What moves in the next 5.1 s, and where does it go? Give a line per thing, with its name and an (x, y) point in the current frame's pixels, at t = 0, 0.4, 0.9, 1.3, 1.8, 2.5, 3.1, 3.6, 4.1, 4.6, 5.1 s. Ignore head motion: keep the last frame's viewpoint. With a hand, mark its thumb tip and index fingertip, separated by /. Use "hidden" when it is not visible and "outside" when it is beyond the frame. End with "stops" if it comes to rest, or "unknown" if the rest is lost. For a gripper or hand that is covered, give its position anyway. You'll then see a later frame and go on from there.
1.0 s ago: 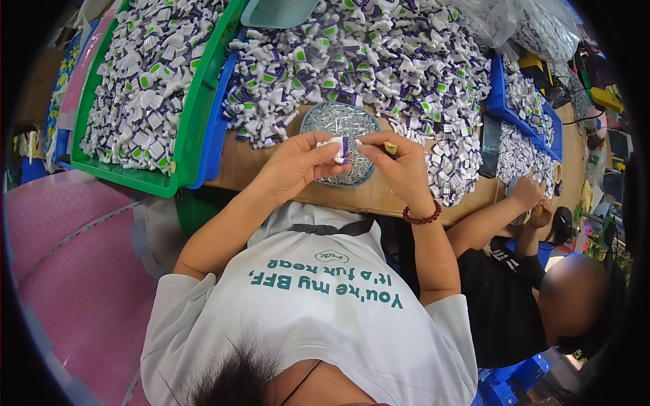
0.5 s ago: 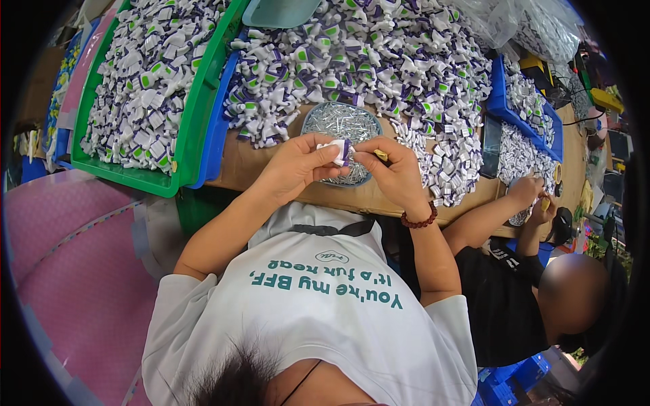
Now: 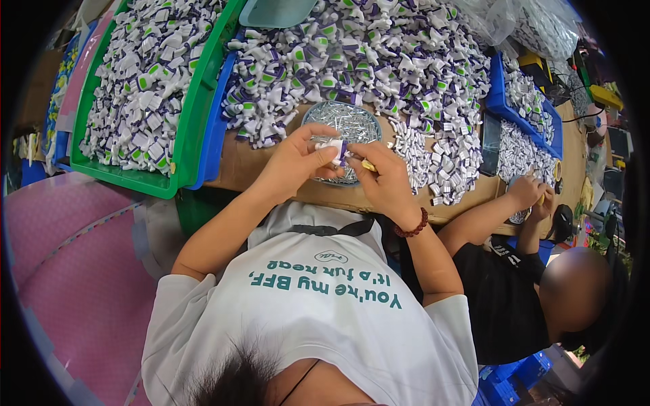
white and purple plastic toy body: (334, 151) (339, 153) (341, 160) (337, 153) (344, 155) (338, 153) (333, 156) (326, 157) (333, 166) (327, 174) (302, 166)
small yellow-handled tool: (368, 165) (364, 174) (365, 177) (386, 165) (415, 148) (392, 157) (383, 159) (362, 161) (343, 183) (333, 183) (320, 172)
small white and purple plastic flap: hidden hidden hidden hidden (383, 132) (351, 151) (348, 151) hidden hidden hidden hidden
left hand: (334, 153)/(340, 145) (337, 170)/(342, 158) (332, 154)/(339, 147) (339, 153)/(344, 143) (340, 153)/(347, 149) (333, 149)/(339, 146) (338, 165)/(337, 153) (328, 149)/(336, 163) (332, 148)/(340, 172) (325, 159)/(331, 184) (291, 166)/(297, 170)
right hand: (357, 164)/(354, 156) (363, 170)/(355, 158) (372, 170)/(364, 159) (439, 158)/(437, 153) (387, 139)/(389, 127) (360, 155)/(361, 149) (356, 157)/(358, 152) (356, 172)/(353, 136) (337, 195)/(336, 147) (328, 190)/(326, 156) (315, 188)/(306, 154)

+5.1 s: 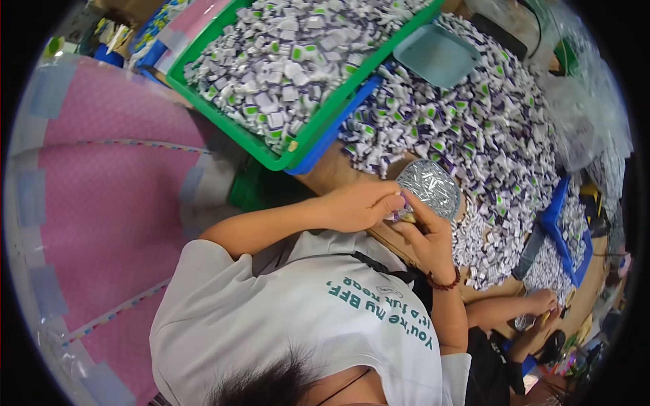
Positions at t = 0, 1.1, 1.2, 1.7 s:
small yellow-handled tool: (408, 217) (458, 218) (461, 223) (439, 211)
left hand: (397, 203)/(395, 207) (386, 171)/(396, 158) (392, 170)/(400, 158) (401, 152)/(407, 146)
right hand: (398, 228)/(404, 197) (454, 224)/(456, 216) (456, 226)/(458, 219) (445, 216)/(443, 208)

